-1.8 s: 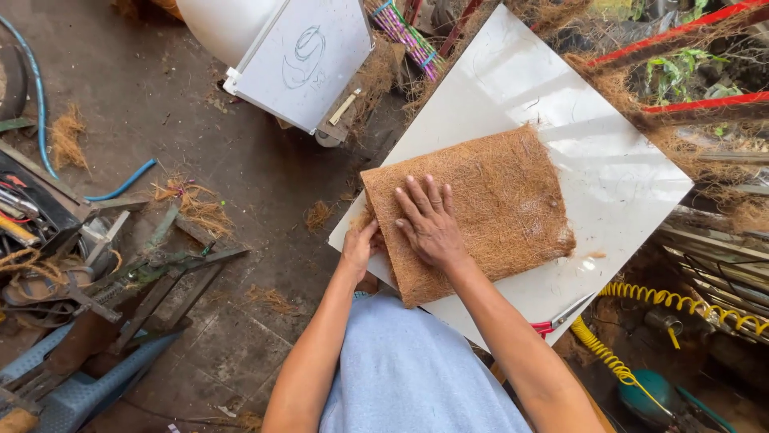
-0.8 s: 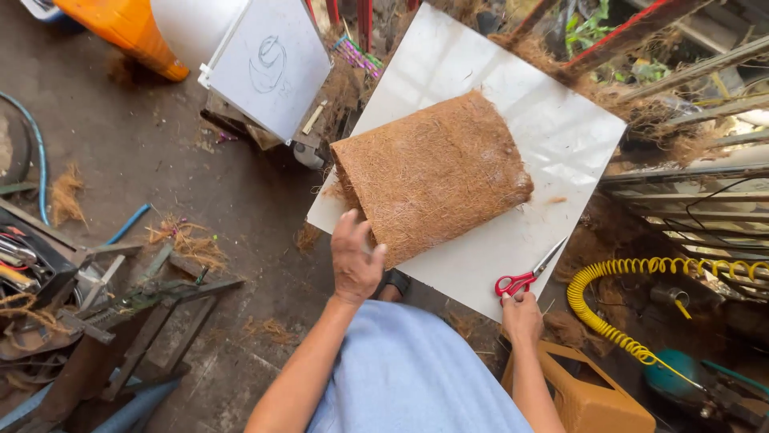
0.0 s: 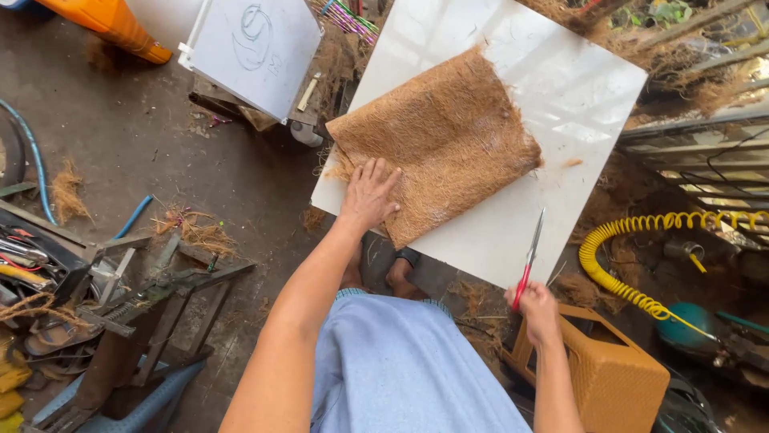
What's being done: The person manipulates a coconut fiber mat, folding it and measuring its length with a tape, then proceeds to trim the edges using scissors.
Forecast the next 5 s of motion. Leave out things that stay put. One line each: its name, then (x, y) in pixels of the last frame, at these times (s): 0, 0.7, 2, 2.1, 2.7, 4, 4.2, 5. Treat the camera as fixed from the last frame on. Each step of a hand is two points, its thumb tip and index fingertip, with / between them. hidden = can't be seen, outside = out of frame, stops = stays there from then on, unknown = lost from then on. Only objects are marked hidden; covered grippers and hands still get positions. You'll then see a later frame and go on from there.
folded brown coconut fiber mat: (435, 144) (435, 146) (437, 170) (441, 168) (434, 181) (420, 194) (417, 196) (426, 194)
red-handled scissors: (527, 267) (465, 156) (551, 180) (567, 159) (586, 122) stops
left hand: (398, 208)/(397, 174) (401, 193)/(399, 172) (391, 133)/(380, 125) (405, 141)/(394, 128) (380, 161)/(390, 135) (381, 128)/(393, 130) (381, 131)/(392, 133) (402, 161)/(415, 121)
right hand: (513, 294)/(519, 285) (460, 194)/(473, 177) (500, 240)/(520, 233) (503, 216)/(517, 215) (475, 206)/(495, 186) (479, 199)/(472, 180) (473, 203)/(464, 187) (486, 210)/(482, 181)

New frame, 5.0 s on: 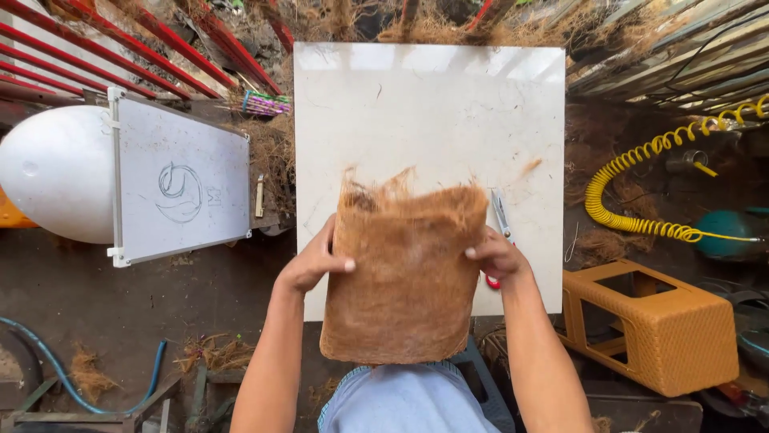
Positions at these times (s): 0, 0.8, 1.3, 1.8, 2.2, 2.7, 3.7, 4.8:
folded brown coconut fiber mat: (402, 274) (403, 299) (405, 299) (394, 291) (396, 264) (382, 231) (386, 225) (389, 216)
left hand: (361, 272)/(361, 211) (337, 285)/(349, 244) (316, 264)/(340, 260) (348, 256)/(365, 252) (337, 218)/(341, 211) (310, 207)/(305, 217) (310, 242)/(311, 222) (306, 255)/(313, 231)
right hand: (469, 256)/(453, 228) (472, 299)/(457, 264) (485, 295)/(474, 270) (464, 286)/(443, 271) (437, 216)/(437, 183) (451, 271)/(479, 246) (465, 283)/(473, 269) (479, 312)/(488, 293)

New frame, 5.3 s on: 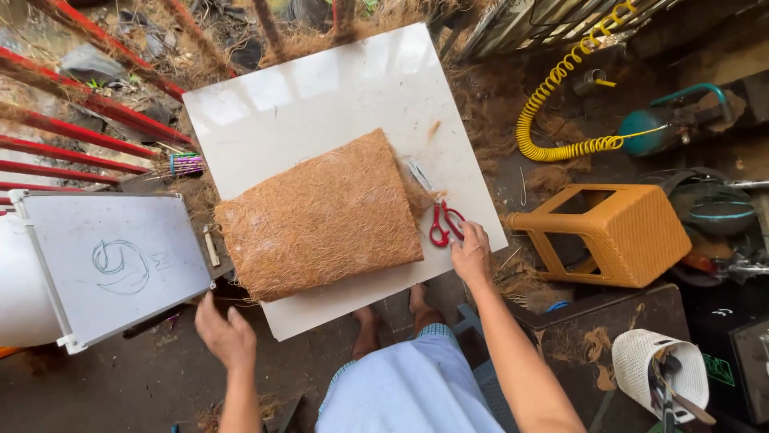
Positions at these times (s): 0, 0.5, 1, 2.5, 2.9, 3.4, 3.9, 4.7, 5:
red-handled scissors: (437, 204) (439, 206) (455, 220) (448, 308) (434, 306) (432, 303) (430, 296) (423, 291) (423, 287)
left hand: (228, 311)/(206, 295) (406, 217)/(386, 184) (399, 218)/(377, 194) (403, 281)/(407, 246) (403, 280)/(408, 249) (404, 282)/(403, 247) (400, 280)/(402, 247) (400, 283)/(402, 251) (407, 291)/(409, 258)
right hand: (454, 241)/(459, 224) (448, 237)/(458, 227) (456, 253)/(464, 250) (452, 337)/(452, 335) (438, 334)/(437, 333) (438, 334)/(439, 332) (433, 326)/(435, 324) (425, 323)/(429, 319) (422, 311)/(424, 310)

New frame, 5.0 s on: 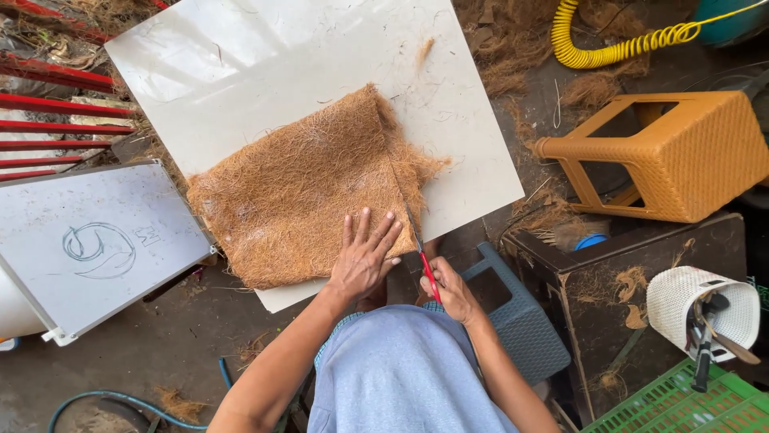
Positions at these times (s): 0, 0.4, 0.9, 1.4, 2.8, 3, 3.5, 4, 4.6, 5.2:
folded brown coconut fiber mat: (305, 192) (302, 194) (304, 189) (309, 181) (321, 186) (321, 187) (306, 178) (301, 193) (301, 187) (303, 187)
red-handled scissors: (422, 253) (421, 248) (420, 243) (419, 237) (417, 218) (414, 219) (417, 225) (419, 221) (413, 209) (409, 203)
left hand: (401, 261)/(402, 224) (401, 260)/(401, 222) (380, 208)/(376, 173) (353, 135)/(336, 102) (338, 115)/(334, 114) (336, 116)/(332, 115) (397, 210)/(390, 171) (387, 235)/(396, 210) (386, 240)/(395, 206) (386, 246)/(395, 211)
right hand: (421, 279)/(425, 276) (420, 281)/(424, 276) (417, 270)/(422, 268) (418, 265)/(421, 262) (416, 250)/(425, 243) (412, 253)/(422, 246) (414, 254)/(418, 244) (411, 244)/(419, 242) (415, 247)/(420, 242) (406, 235)/(415, 233)

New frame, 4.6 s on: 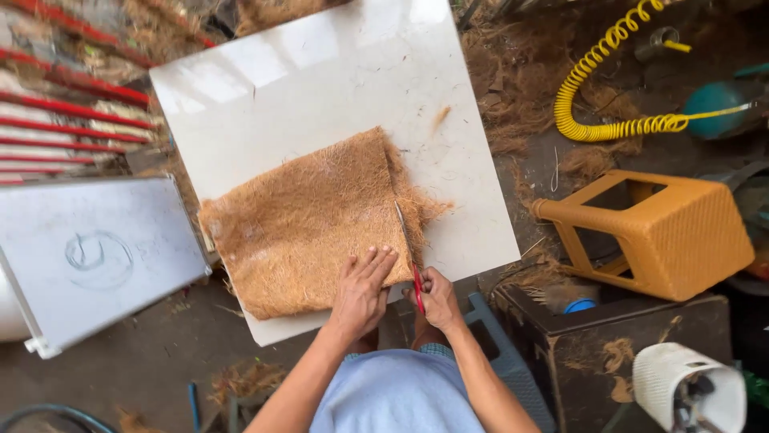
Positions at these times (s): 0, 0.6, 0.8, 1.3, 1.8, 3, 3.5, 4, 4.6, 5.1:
folded brown coconut fiber mat: (309, 226) (311, 227) (309, 226) (318, 223) (317, 223) (330, 224) (327, 226) (328, 227) (335, 227) (334, 233)
red-handled scissors: (412, 259) (409, 253) (408, 245) (411, 234) (415, 233) (406, 220) (406, 219) (403, 220) (397, 214) (396, 209)
left hand: (384, 287)/(396, 255) (382, 294)/(396, 261) (382, 291)/(394, 258) (351, 152)/(341, 127) (343, 152)/(337, 126) (350, 158)/(351, 156) (348, 156)/(349, 156) (349, 160)/(347, 161) (363, 160)/(359, 162) (368, 154)/(361, 162)
right hand: (410, 296)/(415, 291) (402, 284)/(411, 282) (398, 270)/(408, 272) (408, 263)/(416, 263) (410, 266)/(420, 264) (402, 248)/(410, 245) (407, 252)/(408, 242) (404, 248)/(406, 241) (392, 248)/(399, 238) (395, 241)/(401, 230)

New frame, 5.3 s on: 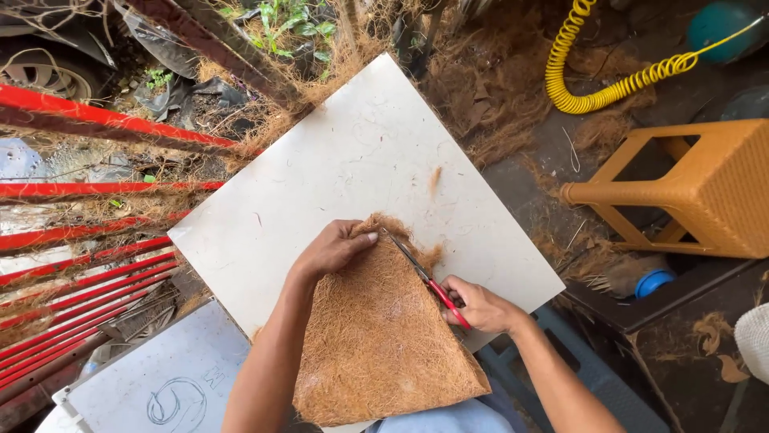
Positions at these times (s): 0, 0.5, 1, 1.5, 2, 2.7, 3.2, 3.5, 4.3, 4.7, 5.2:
folded brown coconut fiber mat: (375, 337) (365, 324) (364, 324) (363, 323) (364, 323) (356, 313) (335, 333) (331, 329) (325, 333) (318, 341) outside
red-handled scissors: (429, 281) (427, 281) (410, 262) (409, 264) (409, 263) (432, 231) (420, 268) (473, 261) (479, 250) (484, 259) (484, 259)
strip of coconut fiber: hidden hidden hidden hidden hidden (418, 235) (405, 230) (405, 230) (405, 230) (405, 230) (373, 251)
left hand: (374, 236)/(372, 246) (363, 231)/(362, 242) (370, 234)/(371, 243) (369, 232)/(371, 241) (371, 228)/(373, 237) (337, 225)/(335, 234) (308, 257)/(302, 248) (267, 378)/(239, 378) (380, 398)/(340, 386) (378, 379)/(375, 358) outside
right hand: (442, 317)/(443, 303) (445, 317)/(446, 310) (419, 298)/(423, 287) (411, 306)/(422, 292) (412, 305)/(423, 288) (433, 267)/(449, 261) (447, 301)/(442, 293) (481, 292)/(493, 276) (477, 282)/(488, 262) (423, 287)/(432, 258) (417, 271)/(412, 260)

